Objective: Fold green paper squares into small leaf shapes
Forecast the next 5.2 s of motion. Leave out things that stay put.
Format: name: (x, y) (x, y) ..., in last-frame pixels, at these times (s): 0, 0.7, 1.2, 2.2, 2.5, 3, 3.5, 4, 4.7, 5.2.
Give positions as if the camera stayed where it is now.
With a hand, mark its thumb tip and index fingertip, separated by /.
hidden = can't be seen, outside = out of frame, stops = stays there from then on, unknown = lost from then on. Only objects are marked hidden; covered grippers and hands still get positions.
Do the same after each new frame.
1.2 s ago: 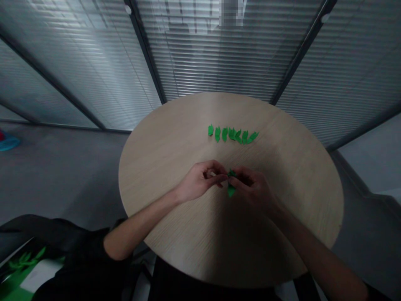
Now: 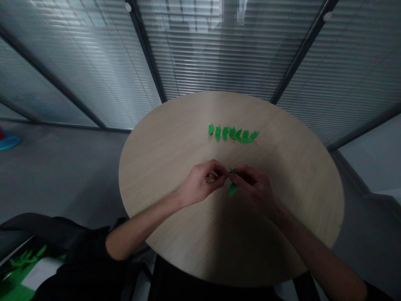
green folded paper leaf: (232, 184) (233, 186) (235, 182) (232, 174) (230, 174) (226, 165) (226, 170) stops
left hand: (227, 178)/(226, 176) (231, 179)/(228, 178) (233, 179)/(227, 177) (230, 168)/(226, 171) (232, 173)/(226, 174) (226, 164)/(219, 170) (223, 168)/(221, 170) (221, 168)/(220, 171) (202, 148)/(199, 161) (187, 143)/(183, 155)
right hand: (229, 176)/(229, 176) (230, 175)/(231, 177) (233, 173)/(232, 174) (233, 169)/(233, 172) (232, 170)/(232, 173) (239, 164)/(237, 163) (241, 164)/(239, 163) (241, 164)/(239, 163) (251, 155)/(249, 172) (261, 150)/(267, 167)

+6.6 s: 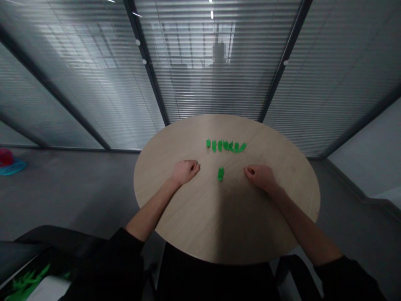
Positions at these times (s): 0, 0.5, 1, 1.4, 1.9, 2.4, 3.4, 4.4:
green folded paper leaf: (221, 174) (221, 174) (221, 174) (221, 174) (221, 174) (221, 173) (199, 145) (204, 143)
left hand: (199, 165)/(194, 172) (199, 165)/(194, 172) (199, 165)/(194, 172) (199, 165)/(194, 173) (203, 165)/(199, 168) (221, 173)/(221, 169) (196, 145)/(198, 147) (200, 145)/(201, 142)

